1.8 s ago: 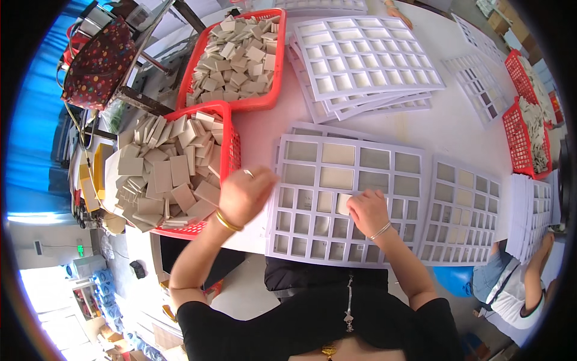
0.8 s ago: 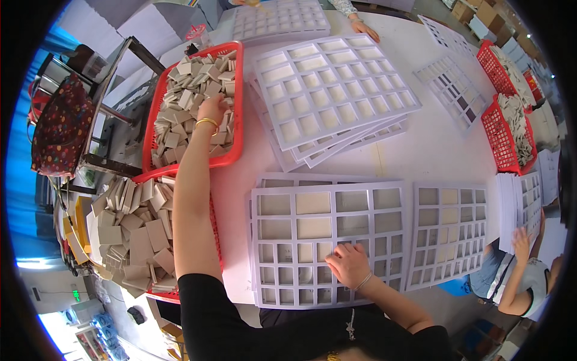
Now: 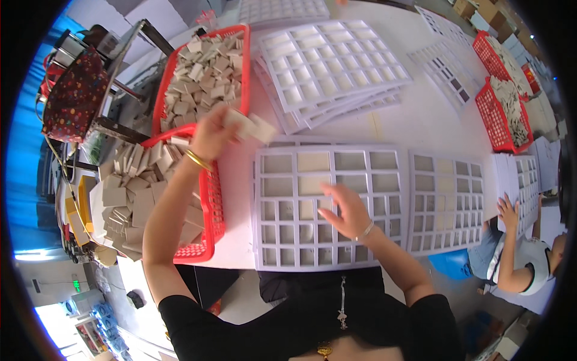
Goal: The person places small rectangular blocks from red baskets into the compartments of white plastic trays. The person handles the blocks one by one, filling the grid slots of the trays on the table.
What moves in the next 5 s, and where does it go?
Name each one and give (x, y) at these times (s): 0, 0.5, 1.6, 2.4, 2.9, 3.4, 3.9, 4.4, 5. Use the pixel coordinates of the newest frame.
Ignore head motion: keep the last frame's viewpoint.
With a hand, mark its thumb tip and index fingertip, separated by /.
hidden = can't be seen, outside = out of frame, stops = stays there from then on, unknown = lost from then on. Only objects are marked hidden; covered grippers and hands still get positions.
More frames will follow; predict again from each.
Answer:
white plastic grid tray: (329, 206) (329, 206) (329, 206) (333, 203) (447, 185) (506, 193) stops
small beige block: (239, 124) (298, 227) (306, 232) (304, 233) (304, 233) hidden hidden hidden hidden
small beige block: (261, 130) (335, 226) (324, 231) (324, 232) (324, 232) hidden hidden hidden hidden
large beige block: hidden hidden hidden hidden hidden hidden hidden (166, 149) (304, 171)
large beige block: hidden hidden hidden hidden hidden hidden hidden (173, 143) (359, 155)
left hand: (240, 123)/(239, 116) (298, 227)/(294, 218) (296, 238)/(303, 231) (261, 231)/(249, 219) (389, 229)/(387, 201) (197, 188)/(193, 182) (192, 158)/(193, 140) (160, 152)/(156, 150) (292, 159)/(294, 152)
right hand: (323, 210)/(323, 189) (336, 225)/(336, 217) (331, 240)/(326, 229) (411, 214)/(416, 210) (508, 198)/(516, 201) (448, 165)/(460, 151) (371, 183)/(379, 156) (354, 189)/(357, 164) (370, 152)/(375, 138)

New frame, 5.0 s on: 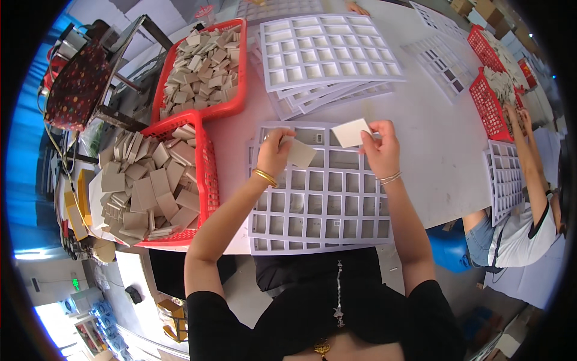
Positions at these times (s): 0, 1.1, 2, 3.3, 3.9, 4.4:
large beige block: (300, 153) (310, 161) stops
large beige block: (351, 133) (309, 136) (303, 143) (308, 141) stops
handful of small beige blocks: hidden hidden (214, 88) (290, 174) (304, 221) (306, 228)
small beige block: hidden hidden hidden (318, 145) (318, 192) (318, 206)
left hand: (288, 142)/(290, 136) (263, 172)/(253, 160) (226, 94)/(216, 83) (285, 157)/(291, 151) (315, 200)/(320, 194) (316, 214)/(321, 213)
right hand: (364, 134)/(368, 120) (321, 133)/(318, 128) (312, 151)/(312, 151) (319, 141)/(316, 134) (325, 198)/(326, 186) (402, 243)/(407, 230)

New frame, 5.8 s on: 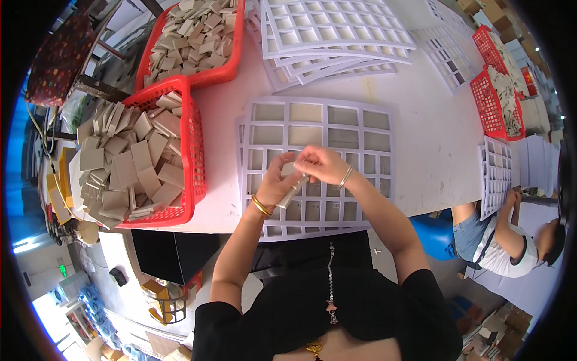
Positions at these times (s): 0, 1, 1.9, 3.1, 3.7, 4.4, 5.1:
handful of small beige blocks: (289, 190) (282, 155) hidden (294, 212) (245, 227) hidden hidden
small beige block: (290, 170) (295, 158) stops
small beige block: hidden (329, 153) (317, 160) stops
left hand: (300, 171)/(293, 154) (288, 148)/(285, 148) (281, 161)/(289, 152) (295, 190)/(290, 180) (221, 192)/(233, 198) (243, 199)/(239, 193) (245, 201)/(241, 195)
right hand: (297, 166)/(300, 161) (335, 151)/(332, 144) (320, 182)/(317, 177) (300, 200)/(301, 189) (301, 182)/(297, 182) (315, 180)/(308, 169) (409, 173)/(405, 169)

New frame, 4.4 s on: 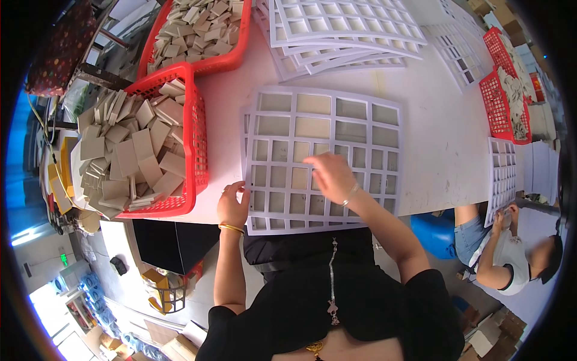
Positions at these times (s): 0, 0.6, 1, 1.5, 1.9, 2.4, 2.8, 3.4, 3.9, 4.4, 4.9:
white plastic grid tray: (325, 155) (332, 153) (419, 148) (442, 153) stops
small beige block: hidden hidden hidden (313, 198) (318, 161) (317, 170) stops
large beige block: hidden hidden hidden hidden hidden hidden (139, 141) (133, 123) (295, 163) (300, 144) (302, 144)
large beige block: hidden hidden hidden hidden hidden hidden hidden (123, 109) (302, 139) (346, 108) (309, 116)
left hand: (246, 190)/(242, 183) (248, 191)/(244, 185) (344, 191)/(346, 179) (301, 155)/(307, 156) (233, 189)/(235, 188) (136, 176)/(131, 170) (149, 141)/(140, 123) (131, 117)/(122, 115) (300, 154)/(287, 144) (288, 140)/(285, 133) (283, 149)/(284, 139)
right hand: (320, 172)/(313, 161) (415, 169)/(411, 165) (488, 177)/(490, 175) (326, 216)/(324, 197) (325, 155)/(325, 149) (321, 168)/(322, 166) (320, 167)/(322, 168) (320, 168)/(323, 169) (309, 159)/(308, 139) (348, 120)/(355, 105) (320, 114)/(315, 107)

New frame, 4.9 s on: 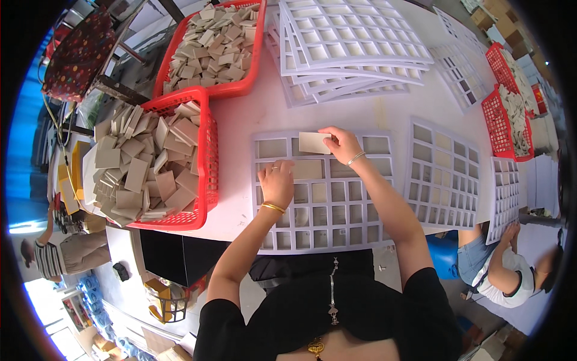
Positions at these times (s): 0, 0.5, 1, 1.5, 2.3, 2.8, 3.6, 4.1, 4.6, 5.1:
handful of small beige blocks: hidden hidden hidden hidden (220, 52) (277, 85) (281, 206) (293, 214) (285, 207) (273, 204)
small beige block: hidden hidden hidden hidden hidden hidden hidden (323, 194) (323, 214) (329, 214)
left hand: (289, 173)/(291, 164) (281, 190)/(299, 172) (286, 190)/(303, 171) (270, 81)/(270, 70) (228, 59)/(221, 48) (280, 87)/(277, 78) (283, 201)/(280, 196) (295, 208)/(293, 203) (279, 195)/(284, 193) (263, 198)/(266, 192)
right hand: (325, 140)/(321, 134) (324, 141)/(320, 134) (322, 143)/(320, 136) (320, 159)/(311, 149) (316, 162)/(309, 152) (324, 128)/(323, 121) (309, 182)/(309, 176) (332, 194)/(333, 189) (327, 210)/(328, 207) (313, 208)/(309, 198)

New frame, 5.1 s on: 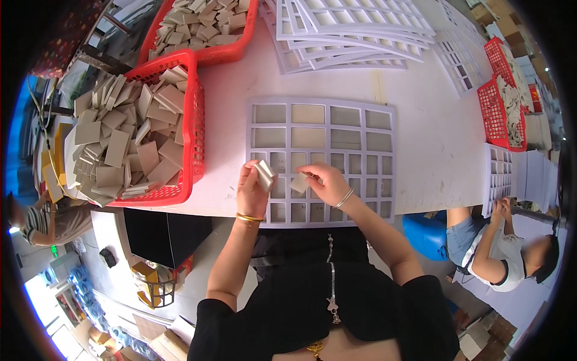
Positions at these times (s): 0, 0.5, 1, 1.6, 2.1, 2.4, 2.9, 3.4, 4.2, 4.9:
white plastic grid tray: (322, 161) (322, 161) (333, 161) (451, 168) (460, 170) stops
stack of white grid trays: (350, 25) (350, 25) (350, 25) (350, 25) (350, 25) (351, 23) (353, 107) (352, 120) (361, 138) (361, 138)
handful of small beige blocks: (263, 175) (231, 196) hidden hidden hidden hidden hidden (234, 209) (256, 229) (355, 145)
small beige block: (322, 187) (327, 186) (333, 186) hidden hidden hidden hidden hidden hidden hidden
small beige block: (300, 182) (299, 189) (314, 186) hidden hidden hidden hidden hidden hidden hidden
left hand: (253, 169)/(256, 163) (223, 174)/(225, 181) (264, 184)/(259, 173) (340, 131)/(339, 119) (273, 89)/(260, 74) (276, 90)/(265, 76) (249, 194)/(242, 178) (234, 192)/(233, 178) (245, 202)/(236, 185) (341, 148)/(346, 127)
right hand: (306, 180)/(302, 169) (302, 187)/(299, 181) (393, 158)/(412, 149) (477, 147)/(495, 148) (393, 83)/(405, 73) (393, 88)/(401, 76) (399, 185)/(402, 176) (393, 201)/(396, 188) (445, 188)/(452, 180) (360, 157)/(362, 130)

